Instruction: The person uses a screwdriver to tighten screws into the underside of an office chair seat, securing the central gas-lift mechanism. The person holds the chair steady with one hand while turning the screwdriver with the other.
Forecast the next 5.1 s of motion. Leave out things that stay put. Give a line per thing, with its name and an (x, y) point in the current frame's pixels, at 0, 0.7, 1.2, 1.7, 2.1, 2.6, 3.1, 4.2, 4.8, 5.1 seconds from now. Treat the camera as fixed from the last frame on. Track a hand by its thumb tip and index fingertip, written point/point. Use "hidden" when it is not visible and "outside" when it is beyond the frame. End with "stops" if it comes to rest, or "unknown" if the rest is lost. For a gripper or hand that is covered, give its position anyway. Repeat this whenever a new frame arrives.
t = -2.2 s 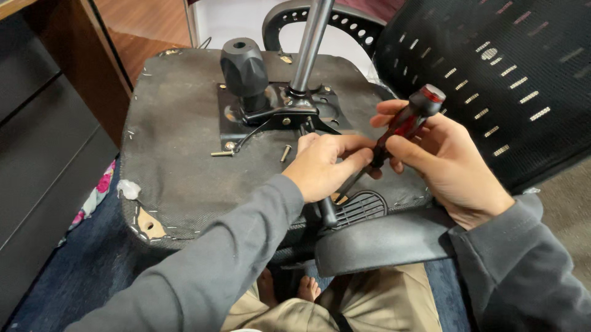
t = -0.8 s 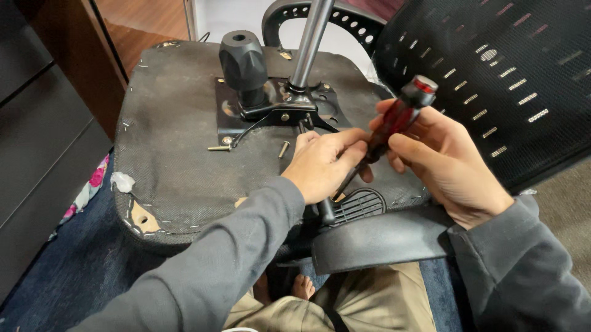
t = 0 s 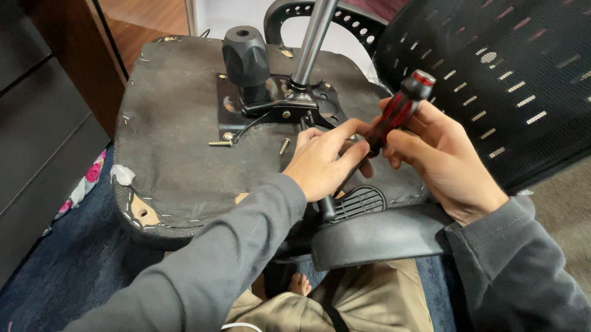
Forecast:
red and black screwdriver: (388, 120) (395, 126) (391, 125) (404, 127) (396, 125) (392, 128) (408, 135) (401, 128) (392, 127) (395, 128)
left hand: (372, 153)/(375, 140) (372, 159)/(376, 141) (371, 158)/(371, 143) (372, 166)/(372, 146) (370, 159)/(373, 149) (371, 150)/(377, 145) (372, 162)/(375, 146) (375, 167)/(373, 147) (371, 157)/(377, 146) (369, 162)/(376, 146)

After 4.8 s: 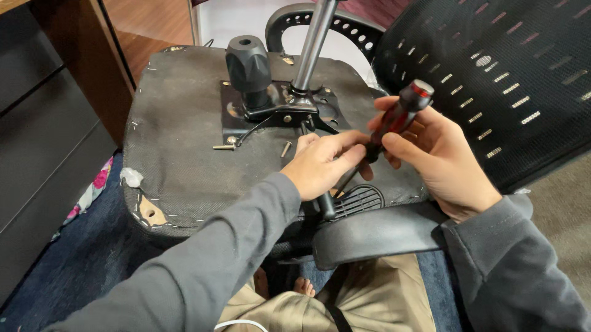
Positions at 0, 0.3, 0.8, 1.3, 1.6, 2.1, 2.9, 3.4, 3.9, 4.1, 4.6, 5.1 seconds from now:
red and black screwdriver: (389, 127) (392, 128) (390, 126) (394, 129) (386, 126) (395, 131) (403, 142) (388, 128) (389, 126) (407, 133) (389, 128) (398, 132)
left hand: (369, 156)/(375, 146) (368, 161)/(374, 146) (369, 167)/(370, 147) (368, 163)/(371, 143) (366, 161)/(367, 147) (365, 161)/(369, 148) (366, 162)/(368, 151) (364, 158)/(369, 142) (374, 157)/(377, 144) (381, 160)/(378, 146) (377, 157)/(380, 143) (377, 164)/(378, 146)
right hand: (387, 141)/(381, 112) (383, 144)/(376, 116) (383, 140)/(375, 115) (377, 147)/(371, 129) (379, 146)/(375, 129) (376, 145)/(372, 129) (374, 150)/(376, 128) (383, 145)/(377, 113) (387, 138)/(386, 114) (381, 144)/(382, 124) (388, 143)/(384, 124) (380, 150)/(378, 134)

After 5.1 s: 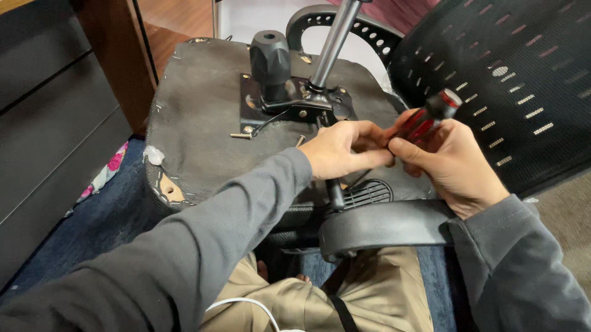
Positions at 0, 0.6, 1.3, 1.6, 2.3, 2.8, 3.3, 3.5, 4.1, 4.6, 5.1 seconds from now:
right hand: (393, 145)/(392, 130) (394, 148)/(386, 126) (392, 148)/(394, 125) (396, 147)/(398, 124) (401, 142)/(400, 116) (401, 145)/(400, 122) (396, 146)/(397, 126) (401, 148)/(402, 124) (392, 148)/(400, 129) (392, 147)/(397, 133) (400, 143)/(408, 116)

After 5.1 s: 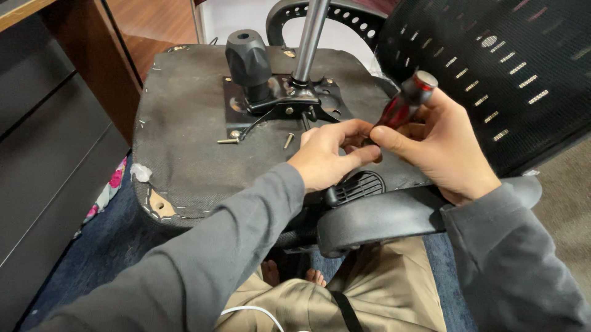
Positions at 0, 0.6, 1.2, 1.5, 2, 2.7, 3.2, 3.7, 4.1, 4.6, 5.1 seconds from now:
red and black screwdriver: (392, 115) (387, 118) (398, 120) (392, 121) (396, 124) (406, 127) (391, 119) (389, 116) (392, 117) (395, 124) (401, 122)
left hand: (373, 150)/(375, 135) (369, 139)/(377, 134) (374, 157)/(373, 140) (377, 151)/(384, 134) (374, 153)/(381, 141) (376, 151)/(376, 141) (372, 142)/(379, 136) (371, 146)/(374, 133) (372, 151)/(371, 139) (375, 144)/(382, 134) (380, 147)/(386, 127)
right hand: (381, 132)/(388, 102) (384, 131)/(387, 107) (371, 134)/(379, 119) (385, 135)/(386, 110) (377, 143)/(378, 124) (383, 141)/(383, 117) (388, 138)/(386, 108) (384, 143)/(377, 116) (385, 142)/(384, 117) (393, 129)/(397, 105) (386, 132)/(392, 109)

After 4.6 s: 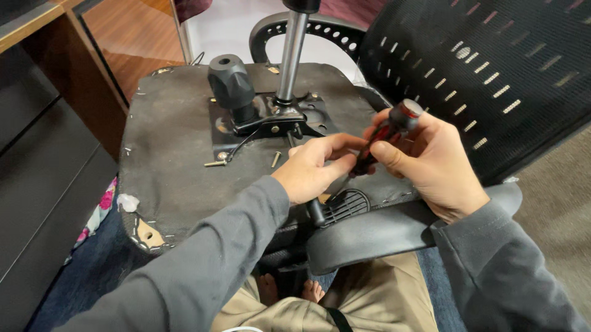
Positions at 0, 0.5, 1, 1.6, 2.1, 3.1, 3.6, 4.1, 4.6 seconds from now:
red and black screwdriver: (378, 141) (383, 139) (392, 141) (376, 134) (390, 140) (375, 134) (379, 133) stops
left hand: (360, 161)/(367, 149) (365, 164)/(371, 143) (369, 173)/(361, 147) (359, 158)/(362, 137) (367, 171)/(366, 149) (355, 155)/(357, 132) (362, 166)/(361, 136) (366, 175)/(355, 145) (360, 169)/(351, 132)
right hand: (376, 147)/(378, 123) (369, 150)/(374, 127) (367, 148)/(371, 127) (375, 150)/(369, 124) (369, 151)/(367, 133) (371, 151)/(369, 129) (375, 149)/(372, 123) (371, 147)/(373, 125) (372, 148)/(366, 127)

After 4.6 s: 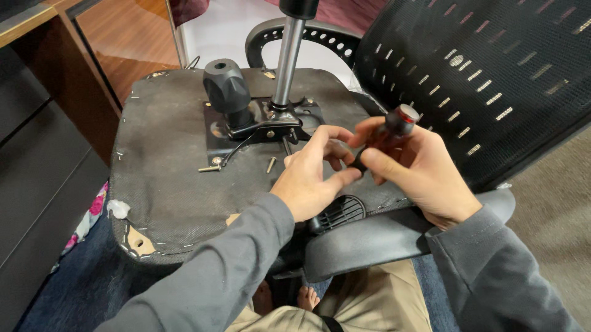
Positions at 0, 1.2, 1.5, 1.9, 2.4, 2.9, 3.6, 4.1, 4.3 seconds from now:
left hand: (357, 177)/(347, 140) (360, 176)/(357, 154) (359, 179)/(355, 158) (360, 187)/(354, 162) (353, 173)/(356, 156) (353, 176)/(354, 148) (353, 176)/(355, 149) (354, 178)/(355, 149) (354, 174)/(358, 158)
right hand: (368, 157)/(362, 135) (369, 158)/(364, 131) (365, 159)/(361, 137) (362, 163)/(363, 141) (368, 161)/(363, 134) (368, 158)/(367, 131) stops

